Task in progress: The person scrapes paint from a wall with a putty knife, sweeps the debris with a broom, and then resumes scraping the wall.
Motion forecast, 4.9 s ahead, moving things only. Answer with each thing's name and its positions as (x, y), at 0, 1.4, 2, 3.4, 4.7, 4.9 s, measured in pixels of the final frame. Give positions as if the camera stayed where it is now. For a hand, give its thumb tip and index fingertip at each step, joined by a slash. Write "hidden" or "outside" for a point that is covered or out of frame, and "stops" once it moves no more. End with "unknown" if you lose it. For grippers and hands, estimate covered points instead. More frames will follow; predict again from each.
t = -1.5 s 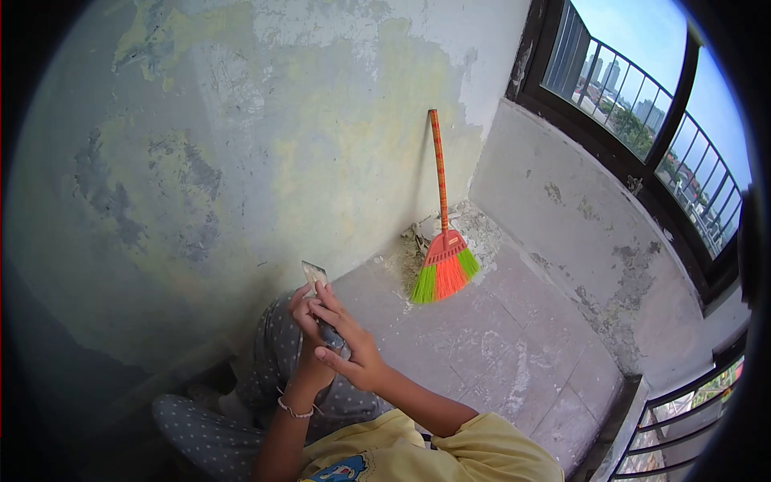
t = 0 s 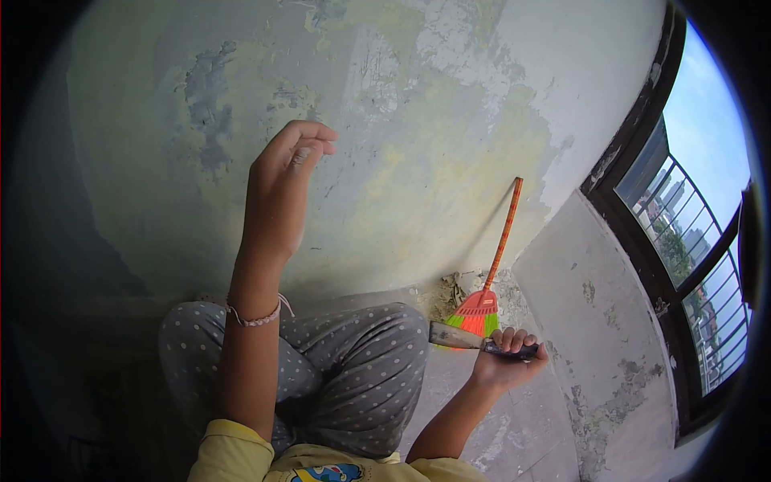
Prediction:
metal putty knife with dark handle: (483, 343) (454, 74) (427, 46) (428, 56) (481, 72) (445, 63)
left hand: (317, 144)/(330, 133) (264, 115)/(282, 72) (276, 186)/(293, 162) (255, 196)/(266, 186) unknown
right hand: (545, 343)/(529, 345) (541, 54)/(508, 73) (513, 18)/(482, 47) (514, 37)/(487, 64) (575, 55)/(539, 78) (528, 45)/(496, 69)

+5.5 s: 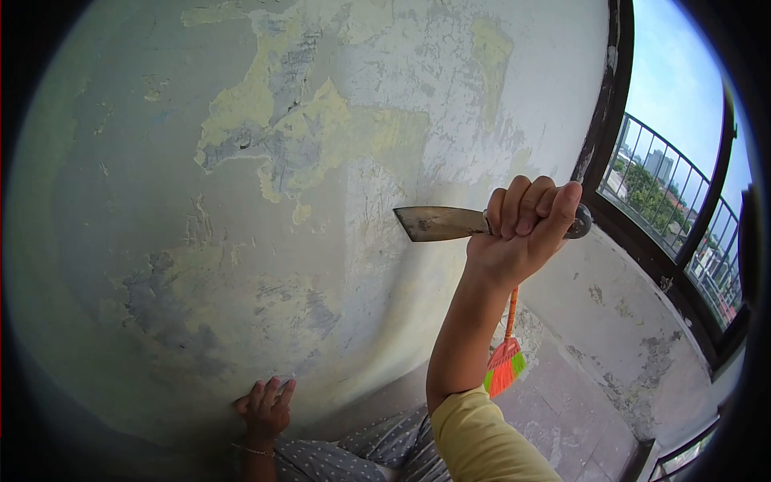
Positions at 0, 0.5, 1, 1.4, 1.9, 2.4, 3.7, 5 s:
metal putty knife with dark handle: (484, 223) (489, 233) (557, 263) (522, 234) (526, 215) (463, 225) (438, 253) (400, 273)
right hand: (583, 192)/(544, 223) (595, 208)/(551, 235) (660, 279)/(619, 277) (634, 221)/(592, 241) (631, 190)/(591, 216) (584, 183)/(536, 211) (602, 284)/(533, 290) (520, 292)/(479, 305)

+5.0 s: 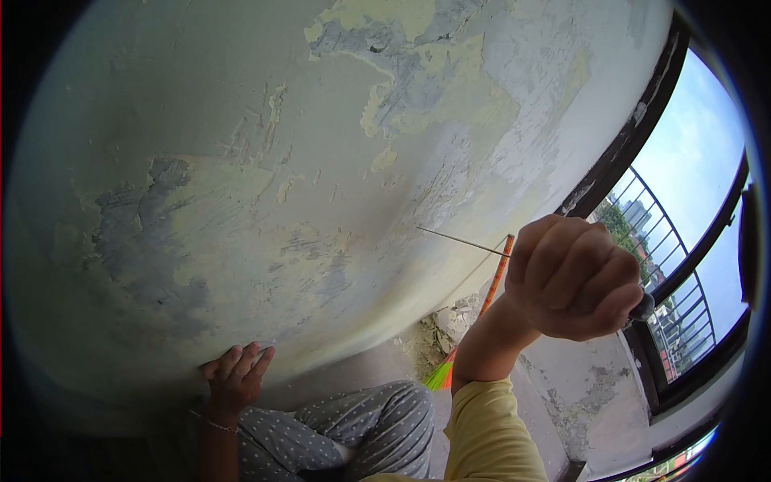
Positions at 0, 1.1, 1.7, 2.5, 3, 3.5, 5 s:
metal putty knife with dark handle: (514, 258) (539, 281) (478, 256) (555, 274) (546, 282) (464, 285) (515, 261)
right hand: (644, 297)/(586, 304) (643, 340)/(597, 331) (566, 269)/(532, 286) (664, 319)/(617, 322) (651, 358)/(604, 340) (543, 371)/(510, 343) (648, 295)/(592, 306)

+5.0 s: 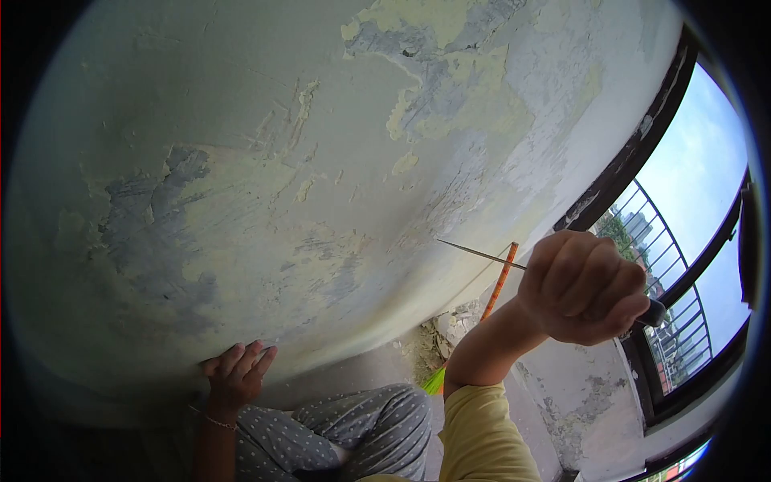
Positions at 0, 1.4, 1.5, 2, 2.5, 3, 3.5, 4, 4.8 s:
metal putty knife with dark handle: (529, 269) (497, 267) (529, 283) (523, 285) (506, 277) (498, 268) (502, 258) (471, 257) (537, 275)
right hand: (653, 304)/(600, 314) (606, 304)/(555, 309) (640, 348)/(588, 334) (628, 350)/(579, 336) (610, 334)/(563, 322) (575, 305)/(539, 303) (597, 289)/(550, 287) (571, 283)/(520, 273) (639, 319)/(590, 309)

